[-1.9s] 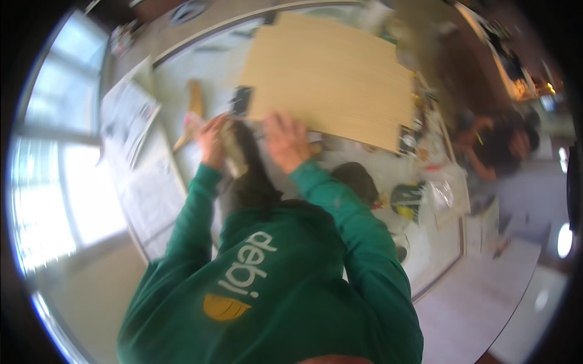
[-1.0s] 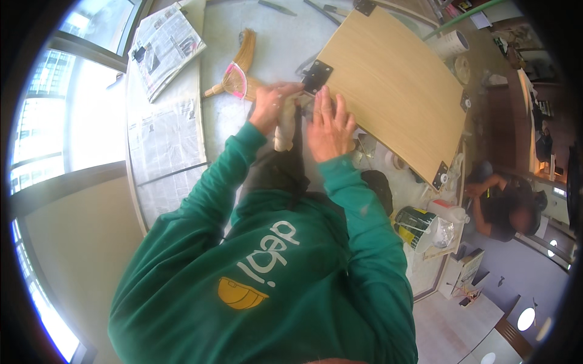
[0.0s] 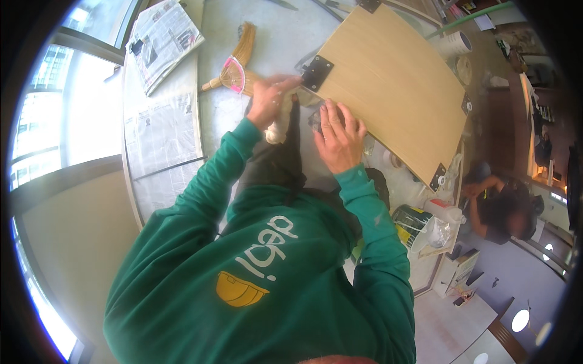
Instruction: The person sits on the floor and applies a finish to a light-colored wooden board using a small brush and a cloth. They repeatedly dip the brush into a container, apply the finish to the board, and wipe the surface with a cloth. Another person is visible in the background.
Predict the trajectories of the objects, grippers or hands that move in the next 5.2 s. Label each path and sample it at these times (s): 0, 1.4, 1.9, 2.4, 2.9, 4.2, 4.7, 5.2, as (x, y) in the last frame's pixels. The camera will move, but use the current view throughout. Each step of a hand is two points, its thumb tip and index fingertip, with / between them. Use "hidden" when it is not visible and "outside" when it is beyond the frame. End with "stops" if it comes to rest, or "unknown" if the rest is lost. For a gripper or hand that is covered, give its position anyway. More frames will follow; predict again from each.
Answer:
off-white cloth rag: (279, 121) (283, 125) (290, 129) (290, 129) (334, 153) (301, 135) (267, 124) hidden
dark worn sandpaper piece: (317, 121) (319, 156) (354, 175) (361, 182) (411, 196) (359, 170) (308, 144) (308, 144)
left hand: (295, 81)/(298, 80) (294, 85)/(296, 90) (303, 86)/(304, 94) (304, 86)/(306, 91) (357, 118)/(353, 122) (330, 106)/(294, 74) (280, 83)/(274, 77) (290, 76)/(286, 73)
right hand: (319, 132)/(324, 107) (313, 162)/(319, 144) (349, 161)/(341, 158) (353, 172)/(347, 168) (410, 174)/(403, 172) (355, 159)/(351, 158) (353, 154)/(350, 153) (384, 239)/(384, 237)

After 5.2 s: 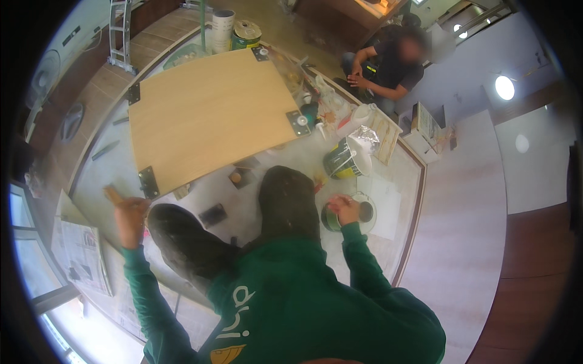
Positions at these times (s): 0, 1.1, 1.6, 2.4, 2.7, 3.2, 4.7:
off-white cloth rag: hidden (134, 205) (137, 195) (167, 257) (217, 257) hidden (210, 205)
dark worn sandpaper piece: (212, 216) (212, 216) (212, 216) (212, 216) (212, 216) (212, 216) (267, 142)
left hand: (146, 201)/(143, 201) (135, 173)/(138, 177) (141, 161)/(143, 163) (170, 251)/(170, 237) (221, 256)/(219, 242) (232, 264)/(215, 250) (198, 164)/(211, 176)
right hand: (334, 197)/(333, 195) (321, 115)/(311, 120) (315, 89)/(312, 92) (227, 179)/(218, 160) (213, 188)/(204, 173) (248, 154)/(249, 140) (275, 140)/(268, 124)

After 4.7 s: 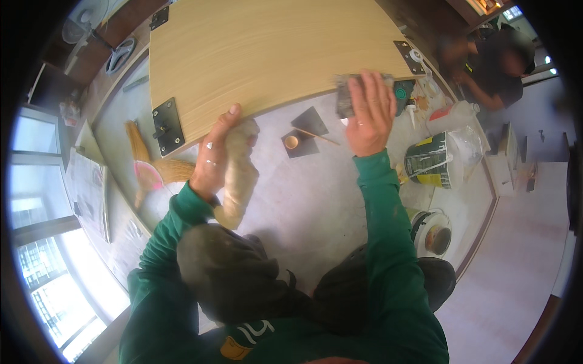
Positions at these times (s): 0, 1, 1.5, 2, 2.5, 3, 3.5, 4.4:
off-white cloth rag: (238, 175) (243, 177) (227, 177) (219, 184) (225, 183) (222, 186) (186, 182) (182, 189)
dark worn sandpaper piece: (361, 95) (322, 95) (315, 95) (309, 95) (332, 95) (274, 110) (224, 127) (290, 95)
left hand: (233, 105)/(252, 129) (236, 107)/(260, 118) (205, 119)/(235, 132) (188, 122)/(218, 135) (198, 120)/(227, 132) (194, 136)/(227, 134) (174, 132)/(184, 121) (157, 129)/(173, 134)
right hand: (366, 102)/(363, 74) (324, 116)/(312, 84) (401, 106)/(412, 75) (308, 119)/(295, 91) (334, 112)/(321, 83) (366, 105)/(368, 69) (253, 140)/(222, 123) (294, 117)/(280, 92)

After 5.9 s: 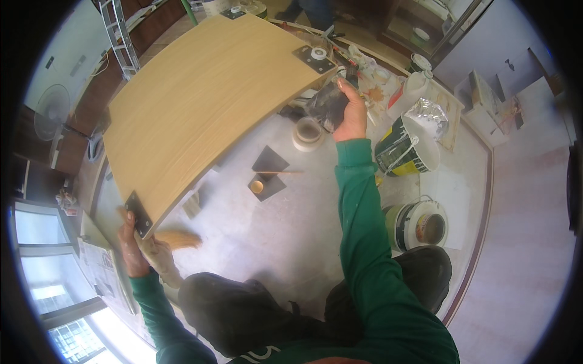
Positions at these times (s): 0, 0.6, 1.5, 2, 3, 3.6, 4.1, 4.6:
off-white cloth rag: (163, 264) (162, 263) (163, 260) (165, 258) (170, 248) (167, 244) (173, 251) (213, 258)
dark worn sandpaper piece: (327, 106) (325, 96) (269, 119) (328, 92) (198, 190) (338, 135) (208, 212) (258, 243)
left hand: (126, 212)/(143, 222) (126, 212)/(143, 220) (130, 213)/(142, 219) (138, 212)/(154, 216) (146, 210)/(153, 195) (131, 204)/(153, 202) (140, 216)/(157, 215) (203, 238)/(208, 231)
right hand: (340, 79)/(336, 79) (337, 70)/(330, 73) (279, 132)/(273, 96) (317, 110)/(320, 72) (211, 206)/(177, 182) (312, 149)/(314, 113) (217, 217)/(186, 187) (240, 230)/(240, 209)

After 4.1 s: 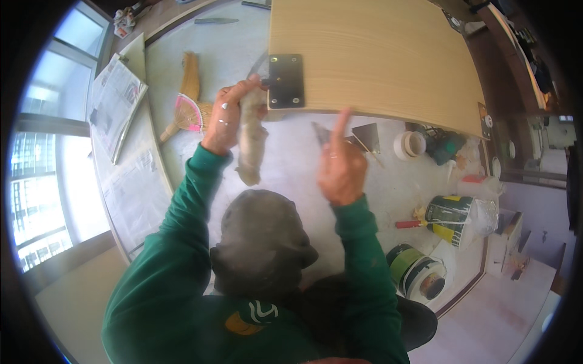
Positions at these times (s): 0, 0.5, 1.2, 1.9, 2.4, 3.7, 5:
off-white cloth rag: (251, 139) (268, 175) (385, 135) (304, 130) (283, 149) (240, 117) (262, 115)
dark worn sandpaper piece: (328, 138) (310, 191) (321, 188) stops
thin wooden paintbrush: (368, 151) (368, 151) (368, 151) (368, 151) (368, 151) (366, 150) (395, 165)
left hand: (251, 79)/(265, 93) (277, 150)/(283, 146) (231, 45)/(256, 53) (236, 58)/(244, 51) (282, 149)/(286, 144) (242, 49)/(255, 63) (276, 51)/(282, 58)
right hand: (332, 149)/(349, 105) (312, 170)/(324, 152) (420, 121)/(410, 119) (326, 108)/(327, 113) (298, 152)/(298, 149) (358, 149)/(358, 147) (413, 171)/(403, 162)

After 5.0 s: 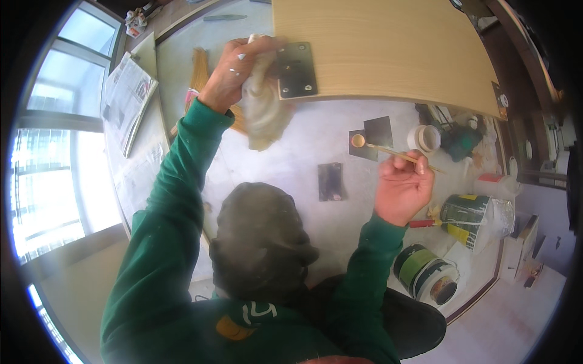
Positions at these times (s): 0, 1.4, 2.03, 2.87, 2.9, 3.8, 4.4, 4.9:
off-white cloth rag: (264, 105) (267, 102) (267, 102) (267, 107) (268, 106) (266, 102) (264, 103) (304, 155)
thin wooden paintbrush: (405, 157) (394, 160) (372, 163) (374, 167) (379, 167) (401, 164) (374, 169) (325, 136)
left hand: (275, 40)/(283, 47) (281, 43)/(285, 52) (281, 42)/(287, 51) (281, 48)/(285, 57) (282, 47)/(285, 57) (280, 41)/(284, 54) (276, 39)/(280, 53) (293, 103)/(316, 119)
right hand: (424, 164)/(413, 153) (382, 145)/(386, 130) (353, 148)/(357, 133) (360, 149)/(363, 135) (365, 149)/(368, 135) (386, 145)/(391, 132) (374, 154)/(376, 139) (322, 135)/(322, 125)

